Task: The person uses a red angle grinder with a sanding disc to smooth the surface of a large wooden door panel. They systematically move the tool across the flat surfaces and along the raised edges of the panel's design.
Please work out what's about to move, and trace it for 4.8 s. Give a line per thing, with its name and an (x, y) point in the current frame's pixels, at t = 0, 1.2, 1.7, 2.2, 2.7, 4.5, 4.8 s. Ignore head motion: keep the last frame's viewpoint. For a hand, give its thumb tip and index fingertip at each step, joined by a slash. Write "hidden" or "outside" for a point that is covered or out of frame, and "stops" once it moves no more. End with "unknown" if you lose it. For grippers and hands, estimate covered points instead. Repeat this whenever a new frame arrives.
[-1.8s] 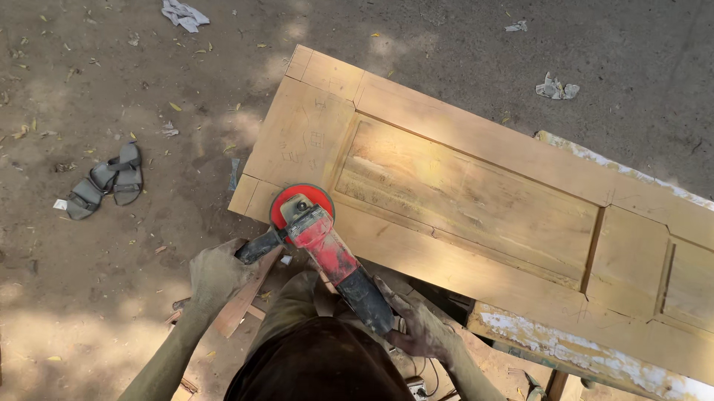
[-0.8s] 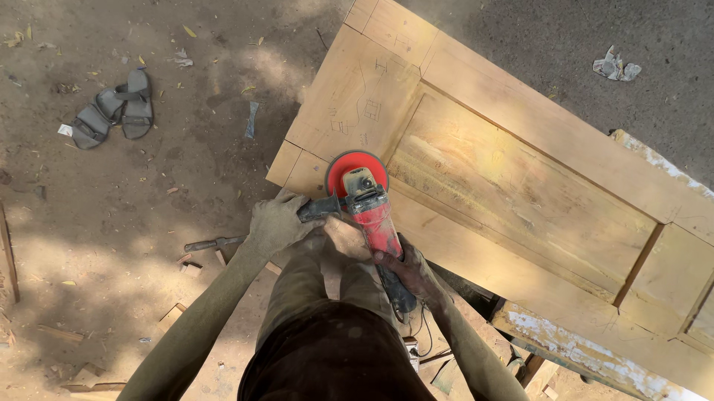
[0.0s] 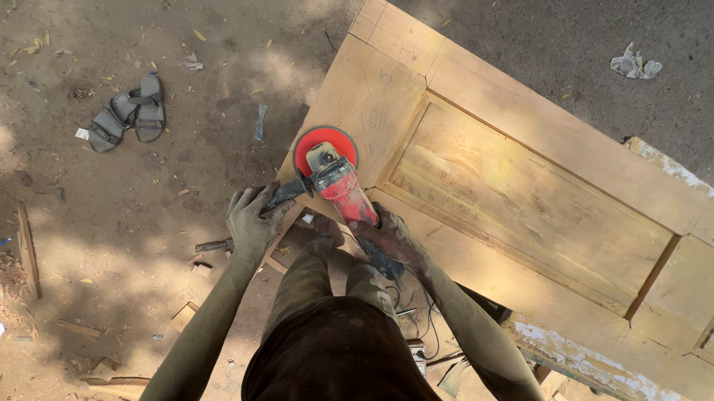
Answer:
red angle grinder with sanding disc: (343, 192) (381, 173) (394, 133) (332, 177) (429, 108) (503, 172) (513, 149)
left hand: (296, 206)/(275, 185) (331, 185)/(314, 166) (345, 139)/(330, 117) (285, 203)/(267, 186) (379, 114)/(365, 92) unknown
right hand: (350, 223)/(357, 204) (395, 192)/(400, 204) (404, 155)/(411, 179) (346, 206)/(355, 208) (442, 134)/(442, 159) (501, 192)/(470, 199) (513, 172)/(490, 196)

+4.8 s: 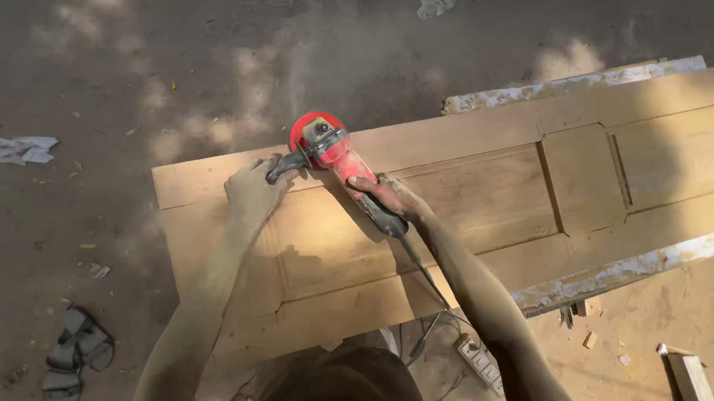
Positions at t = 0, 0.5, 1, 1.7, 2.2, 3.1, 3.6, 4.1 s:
red angle grinder with sanding disc: (340, 163) (199, 215) (232, 215) (276, 190) (412, 159) (331, 199) (243, 279) (277, 199)
left hand: (295, 176)/(278, 160) (159, 252)/(136, 246) (202, 256)/(183, 252) (240, 225)/(218, 218) (368, 174)/(352, 161) (291, 224)/(271, 214) (211, 322)/(189, 316) (235, 228)/(219, 225)
right hand: (352, 182)/(360, 201) (215, 229)/(244, 233) (254, 230)/(282, 229) (296, 203)/(317, 208) (430, 175)/(432, 193) (350, 218)/(361, 229) (261, 298)/(278, 282) (291, 214)/(312, 220)

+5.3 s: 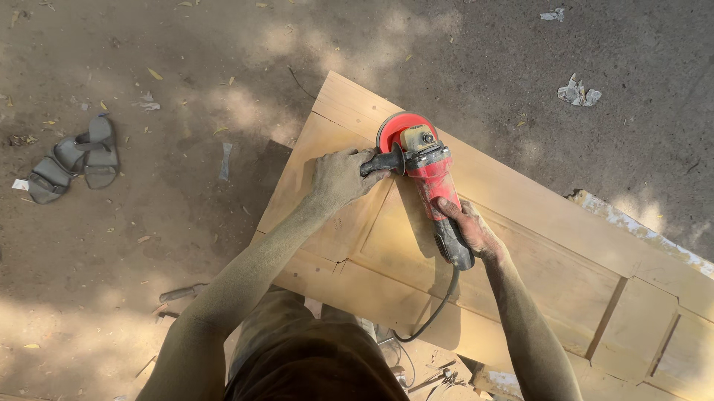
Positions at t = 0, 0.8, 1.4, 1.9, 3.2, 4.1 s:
red angle grinder with sanding disc: (432, 177) (323, 172) (344, 182) (401, 147) (384, 212) (397, 191)
left hand: (386, 178)/(369, 158) (277, 196)/(258, 187) (298, 207)/(280, 199) (351, 160)/(334, 147) (334, 233)/(314, 215) (354, 206)/(334, 197)
right hand: (439, 200)/(436, 216) (335, 195)/(346, 201) (358, 205)/(365, 209) (413, 165)/(414, 181) (396, 237)/(402, 238) (410, 214)/(412, 224)

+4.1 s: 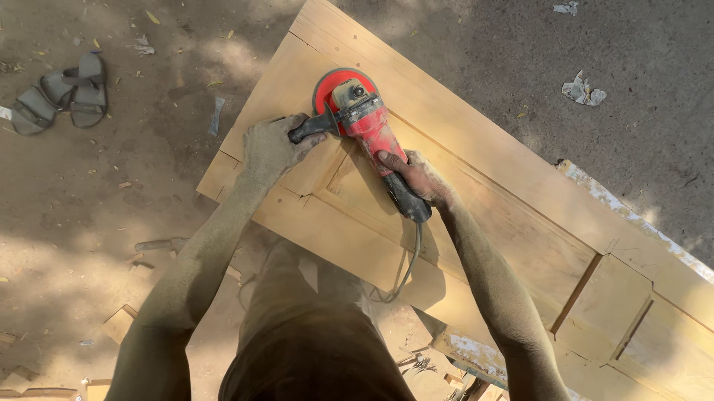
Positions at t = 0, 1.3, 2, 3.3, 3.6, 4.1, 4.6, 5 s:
red angle grinder with sanding disc: (371, 131) (330, 189) (283, 201) (396, 290) (460, 318) (464, 333) (306, 229) (260, 201)
left hand: (326, 139)/(307, 129) (278, 196)/(263, 178) (230, 218)/(214, 197) (351, 297)/(338, 275) (426, 313)/(415, 287) (434, 314)/(426, 288) (255, 234)/(241, 209) (204, 217)/(187, 200)
right hand: (381, 155)/(384, 172) (336, 214)/(344, 219) (293, 228)/(303, 211) (399, 318)/(399, 300) (457, 340)/(446, 336) (459, 354)/(439, 358) (311, 256)/(321, 263) (268, 228)/(286, 231)

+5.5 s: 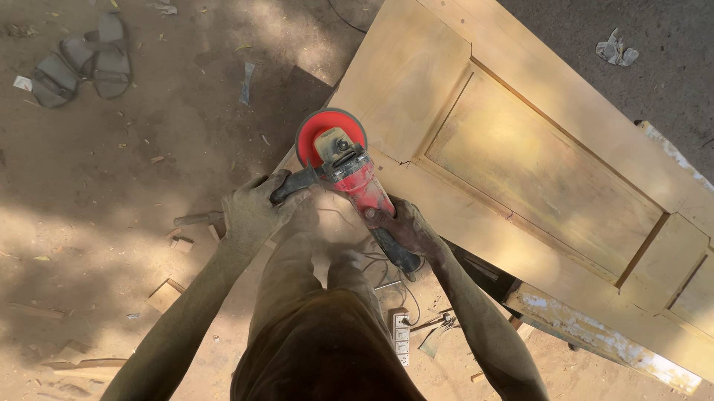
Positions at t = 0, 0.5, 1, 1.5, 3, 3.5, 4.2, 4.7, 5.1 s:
red angle grinder with sanding disc: (359, 185) (398, 211) (450, 247) (508, 291) (354, 185) (433, 225) (551, 302) (585, 327) (514, 276)
left hand: (308, 195)/(287, 177) (351, 216)/(330, 196) (413, 246)/(395, 223) (481, 280)/(465, 251) (309, 186)/(289, 166) (390, 221)/(372, 195) (525, 284)/(520, 257) (577, 304)/(562, 280) (486, 259)/(468, 234)
right hand: (368, 212)/(371, 200) (404, 240)/(404, 233) (451, 275)/(449, 266) (504, 312)/(490, 314) (366, 216)/(364, 210) (432, 256)/(426, 253) (546, 323)/(526, 325) (579, 343)/(544, 340) (508, 297)/(485, 304)

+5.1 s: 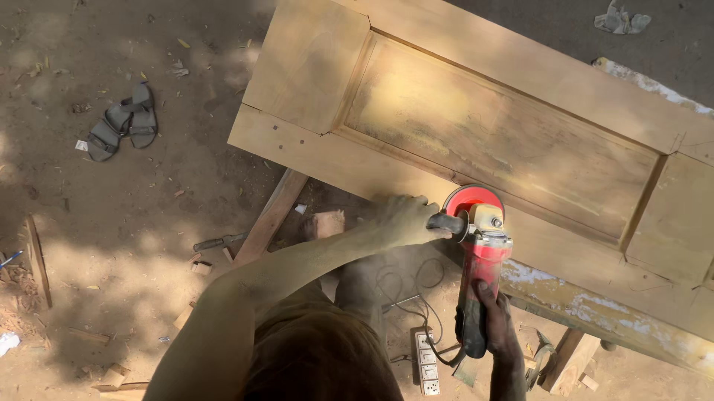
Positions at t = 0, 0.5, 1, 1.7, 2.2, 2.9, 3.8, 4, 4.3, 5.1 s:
red angle grinder with sanding disc: (486, 257) (309, 160) (297, 143) (284, 134) (350, 183) (310, 167) (266, 159) (258, 153) (313, 175) (396, 229)
left hand: (447, 238)/(431, 216) (267, 174)/(247, 162) (256, 162)/(238, 158) (242, 152)/(224, 155) (303, 193)/(285, 183) (264, 176)/(247, 170) (224, 170)/(206, 172) (215, 168)/(197, 168) (268, 182)/(248, 182) (354, 214)/(338, 198)
right hand: (484, 282)/(466, 293) (317, 184)/(334, 192) (306, 166)/(327, 180) (293, 154)/(319, 169) (355, 206)/(371, 219) (313, 189)/(332, 201) (272, 181)/(293, 189) (267, 176)/(292, 188) (313, 198)/(333, 207) (398, 252)/(396, 264)

